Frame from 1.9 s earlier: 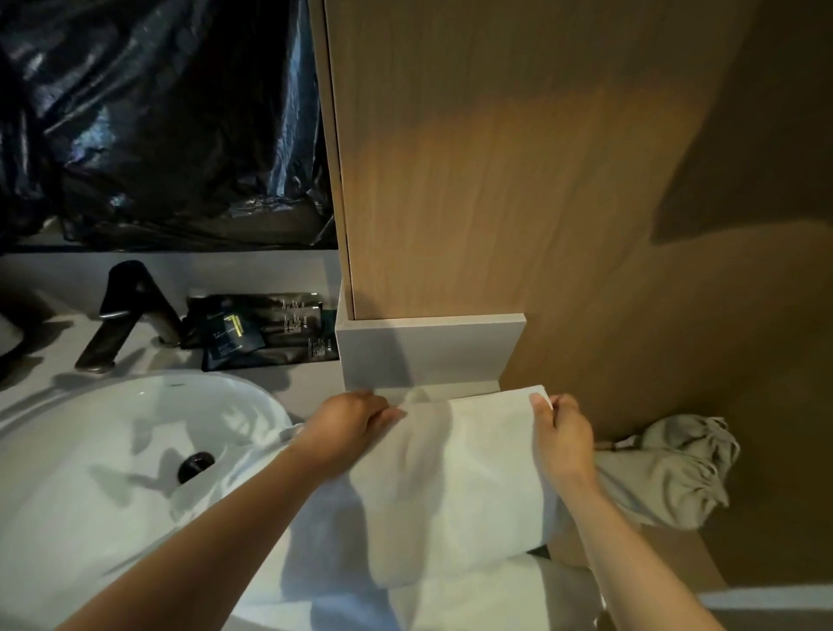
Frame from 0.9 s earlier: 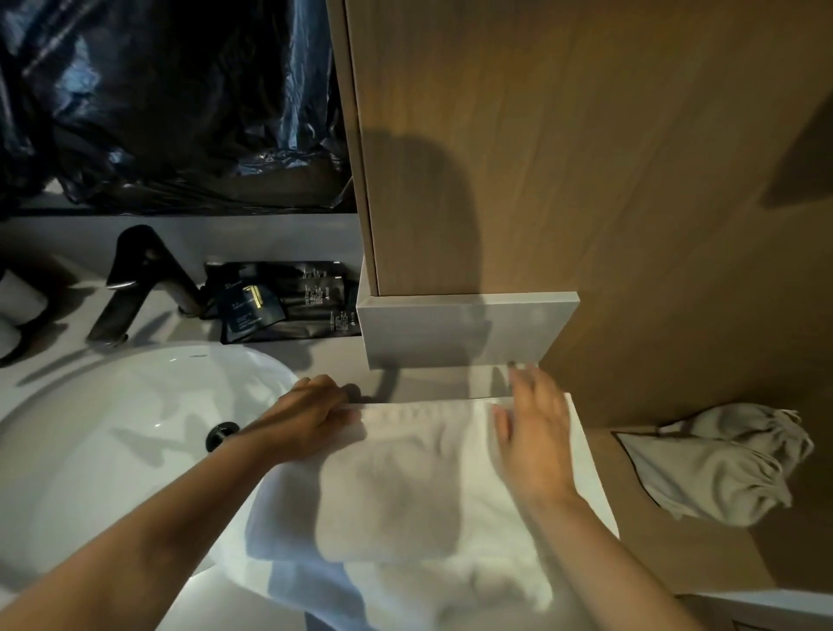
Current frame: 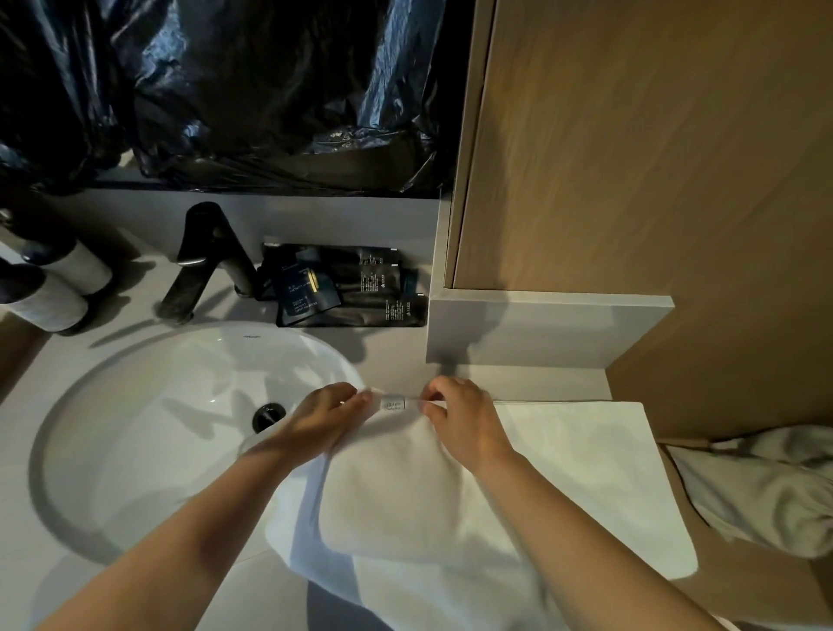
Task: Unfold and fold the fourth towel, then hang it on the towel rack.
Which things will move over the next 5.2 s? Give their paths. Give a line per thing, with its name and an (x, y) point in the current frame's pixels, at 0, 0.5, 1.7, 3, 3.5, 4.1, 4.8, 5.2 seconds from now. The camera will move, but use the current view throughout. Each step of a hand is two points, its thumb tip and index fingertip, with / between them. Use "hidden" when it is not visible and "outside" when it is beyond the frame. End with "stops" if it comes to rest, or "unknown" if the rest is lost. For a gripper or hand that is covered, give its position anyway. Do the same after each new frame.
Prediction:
white hand towel: (482, 487) (481, 485) (483, 482) (488, 474) (501, 476) (574, 379) (525, 576) outside
left hand: (368, 390)/(347, 419) (347, 370)/(356, 399) (369, 361)/(348, 398) (350, 366)/(350, 361) (357, 363)/(347, 362) (350, 322)/(335, 307) (314, 570)/(272, 579) outside
right hand: (423, 399)/(425, 396) (406, 395)/(408, 404) (442, 388)/(450, 396) (567, 401)/(605, 415) (611, 412)/(616, 419) (728, 364)/(759, 328) (743, 583)/(748, 566) outside

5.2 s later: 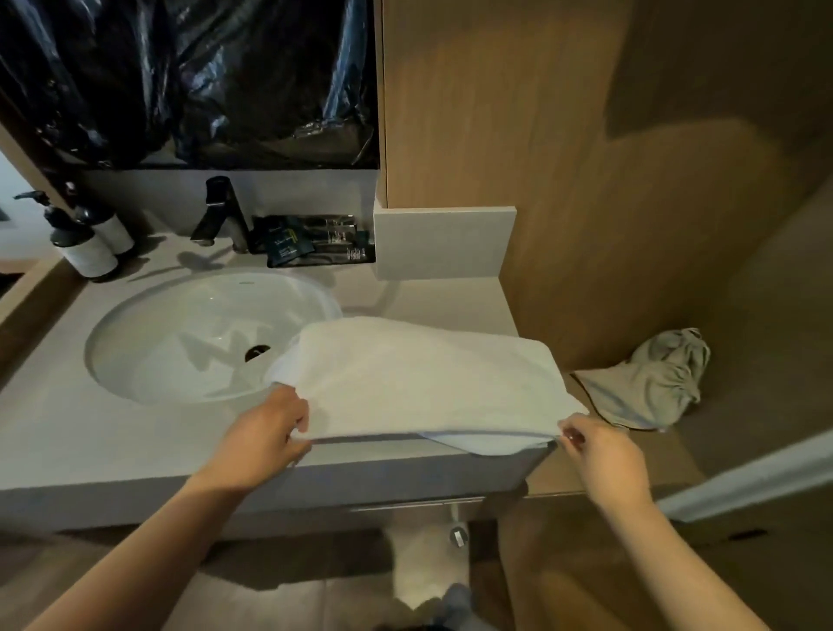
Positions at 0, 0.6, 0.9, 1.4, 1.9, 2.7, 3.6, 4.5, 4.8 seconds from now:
white hand towel: (423, 381) (438, 383) (440, 388) (443, 388) (441, 392) (462, 356) outside hidden hidden
left hand: (313, 442)/(300, 432) (445, 369)/(438, 364) (489, 356)/(473, 332) (507, 338)/(473, 335) (514, 344)/(481, 336) (526, 273)/(506, 272) unknown
right hand: (559, 440)/(560, 432) (560, 428)/(559, 468) (549, 408)/(537, 439) (533, 413)/(531, 427) (535, 416)/(537, 426) (550, 384)/(541, 384) unknown

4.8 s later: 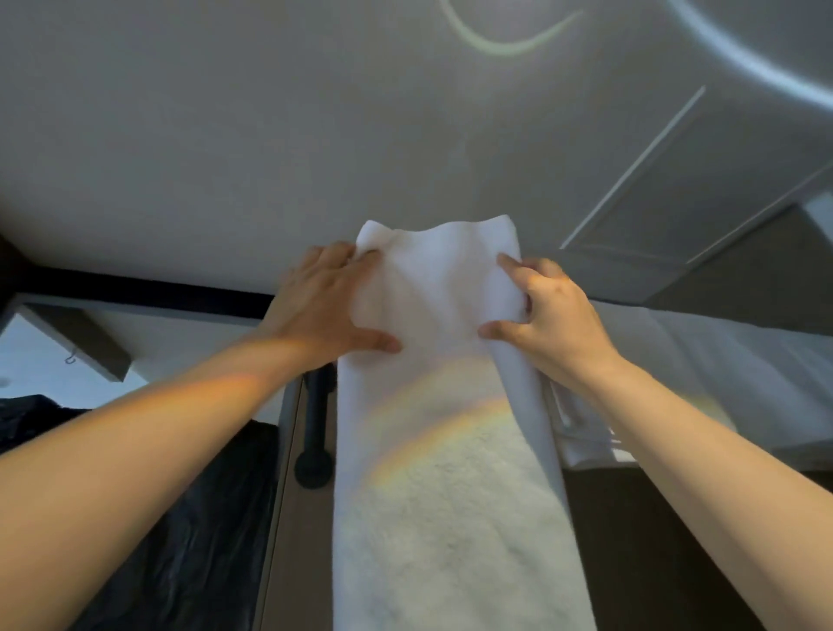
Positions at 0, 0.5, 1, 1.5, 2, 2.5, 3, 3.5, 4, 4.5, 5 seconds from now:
white hand towel: (449, 449) (437, 450) (435, 437) (441, 441) (438, 454) (446, 464) (439, 407) (433, 365) (430, 369) (420, 373) (422, 361)
left hand: (401, 343)/(380, 254) (419, 326)/(371, 298) (416, 285)/(391, 297) (403, 285)/(349, 282) (374, 343)/(371, 362) (370, 336)/(365, 355) (361, 263)/(340, 276) (369, 247)/(361, 271) (354, 282)/(322, 327) (347, 334)/(345, 335) (351, 285)/(335, 305)
right hand: (478, 329)/(501, 255) (455, 324)/(478, 284) (476, 283)/(480, 285) (472, 290)/(474, 295) (498, 299)/(514, 264) (509, 379)/(508, 426) (503, 291)/(508, 316) (478, 270)/(490, 281) (498, 293)/(512, 299) (483, 357)/(507, 375) (480, 304)/(484, 314)

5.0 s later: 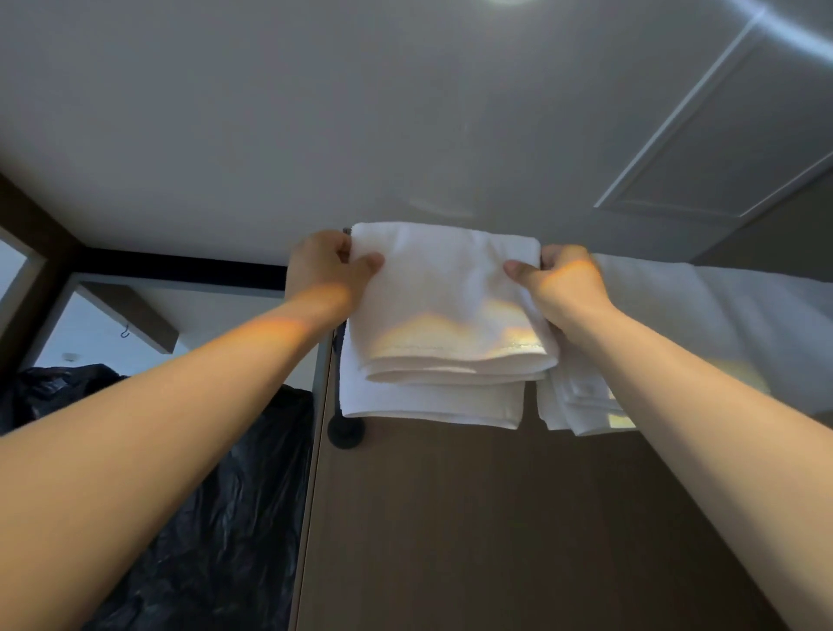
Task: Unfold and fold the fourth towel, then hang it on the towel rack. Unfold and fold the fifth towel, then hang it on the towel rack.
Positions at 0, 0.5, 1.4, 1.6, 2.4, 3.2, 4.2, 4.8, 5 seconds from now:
white hand towel: (445, 323) (447, 322) (443, 328) (444, 327) (445, 328) (429, 430) hidden hidden hidden
left hand: (372, 249)/(356, 268) (397, 323)/(395, 346) (374, 387)/(383, 407) (376, 386)/(383, 405) (377, 396)/(342, 387) outside unknown
right hand: (505, 264)/(509, 274) (500, 345)/(511, 366) (510, 382)/(498, 388) (508, 381)/(500, 376) (516, 394)/(536, 392) outside unknown

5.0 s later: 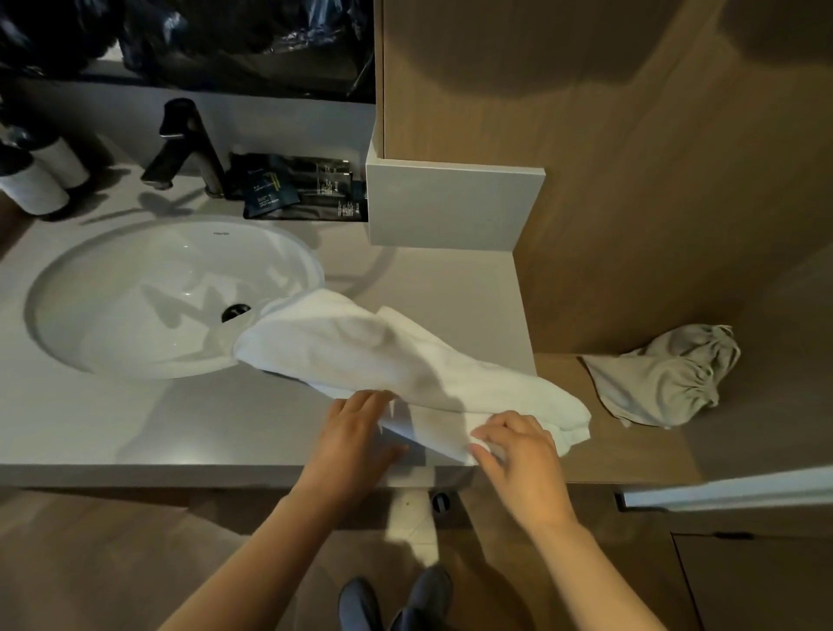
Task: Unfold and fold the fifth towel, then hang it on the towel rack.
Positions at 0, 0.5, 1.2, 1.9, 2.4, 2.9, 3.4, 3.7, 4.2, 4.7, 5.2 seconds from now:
white hand towel: (414, 379) (414, 379) (418, 394) (406, 298) (434, 354) (465, 362) (460, 323) (451, 285) (466, 355) (454, 387) (471, 350)
left hand: (409, 446)/(399, 397) (420, 385)/(401, 340) (409, 383)/(389, 353) (371, 247)/(344, 213) (396, 227)/(396, 254) (466, 188)/(431, 228) (377, 102)/(376, 141) outside (433, 167)/(428, 205) (464, 147)/(445, 200) (411, 254)/(374, 287)
right hand: (472, 445)/(469, 435) (462, 384)/(478, 356) (426, 342)/(444, 363) (434, 241)/(438, 262) (491, 247)/(484, 253) (566, 144)/(541, 172) (719, 41)/(674, 77) outside/(752, 4) (686, 99)/(689, 100) (483, 272)/(513, 244) (685, 125)/(678, 159)

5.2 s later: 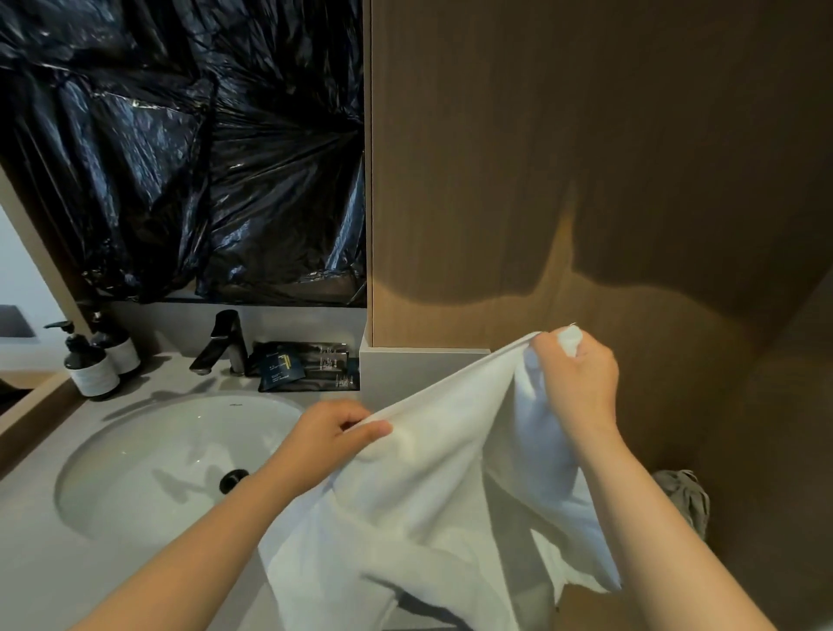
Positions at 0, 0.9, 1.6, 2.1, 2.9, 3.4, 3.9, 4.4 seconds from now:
white hand towel: (436, 494) (429, 504) (451, 469) (424, 453) (422, 482) (427, 447) (406, 452) (404, 458)
left hand: (389, 422)/(363, 446) (426, 350)/(400, 374) (366, 399)/(354, 418) (377, 334)/(368, 355) (423, 379)/(432, 382) (340, 374)/(343, 374) (384, 339)/(370, 363) (380, 387)/(375, 370)
right hand: (536, 343)/(538, 361) (422, 414)/(440, 346) (507, 338)/(506, 350) (516, 344)/(523, 331) (444, 389)/(441, 365) (563, 311)/(553, 322) (451, 377)/(467, 324) (457, 358)/(461, 384)

